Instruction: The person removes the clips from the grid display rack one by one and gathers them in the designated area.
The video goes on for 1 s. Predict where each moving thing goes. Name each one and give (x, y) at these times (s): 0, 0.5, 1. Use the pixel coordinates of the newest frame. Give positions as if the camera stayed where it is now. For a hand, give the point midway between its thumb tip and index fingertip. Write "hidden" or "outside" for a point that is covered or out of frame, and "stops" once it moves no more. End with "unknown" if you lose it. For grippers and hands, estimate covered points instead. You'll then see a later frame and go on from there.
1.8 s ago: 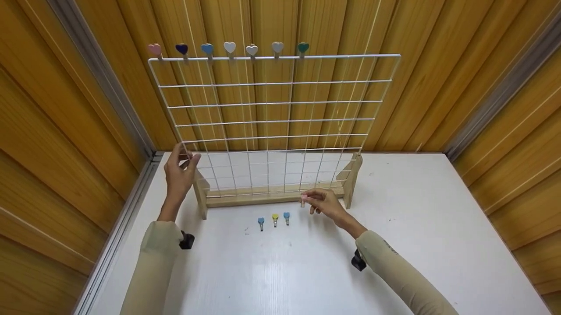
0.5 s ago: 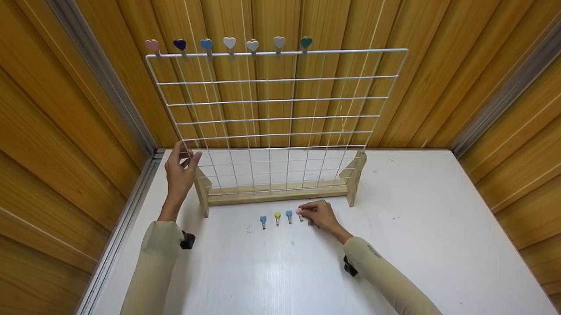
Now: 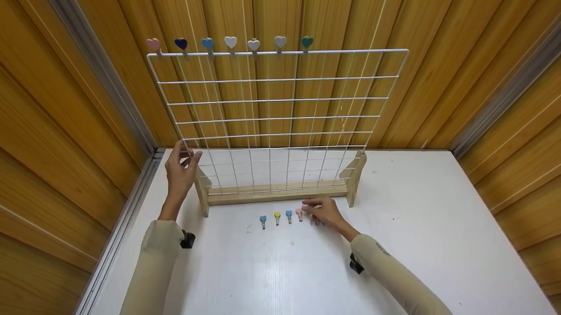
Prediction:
right hand: (307, 208) (315, 177) (323, 145)

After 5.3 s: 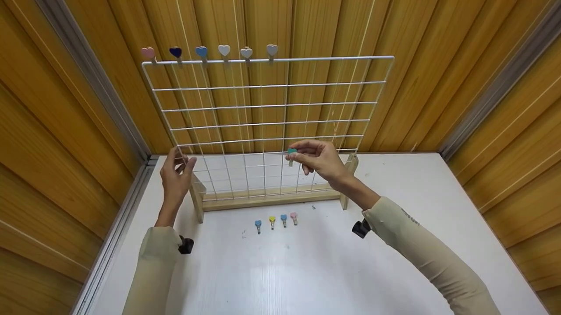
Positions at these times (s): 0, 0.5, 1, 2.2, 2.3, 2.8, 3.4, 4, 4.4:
green heart clip: (292, 155) (287, 188) (282, 219) (263, 239) (262, 238) stops
right hand: (296, 157) (290, 190) (283, 220) (268, 238) (267, 237) (264, 239) (262, 239) (272, 212) (274, 133)

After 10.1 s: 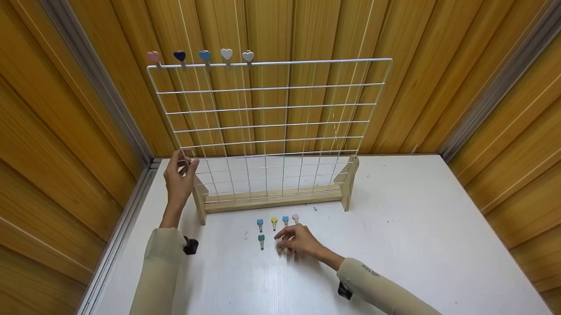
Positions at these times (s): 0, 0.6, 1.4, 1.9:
right hand: (282, 243) (278, 240) (291, 211) (276, 137)

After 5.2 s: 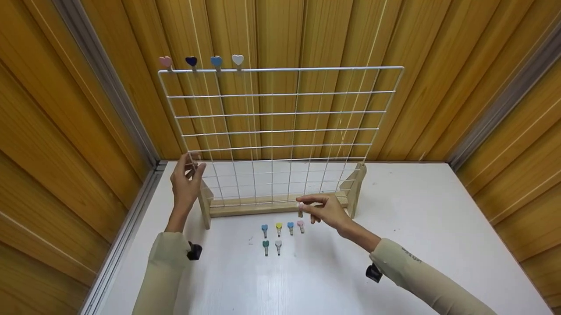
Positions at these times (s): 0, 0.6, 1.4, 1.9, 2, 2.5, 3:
white heart clip: (301, 208) (295, 245) stops
right hand: (303, 208) (299, 246) (297, 241) (284, 202) (279, 191) (267, 128) (261, 83)

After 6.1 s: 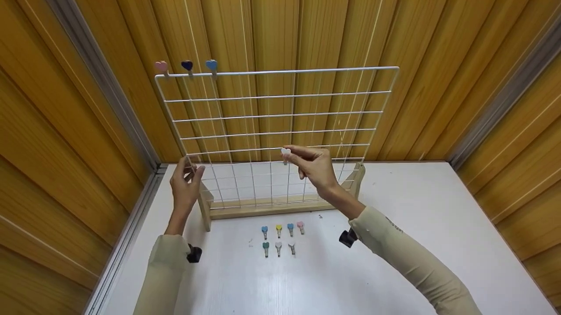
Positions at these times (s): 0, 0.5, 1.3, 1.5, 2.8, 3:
white heart clip: (286, 154) (296, 181) (304, 228) (305, 237) (304, 248) (304, 248)
right hand: (291, 154) (299, 179) (309, 229) (309, 236) (271, 187) (256, 131)

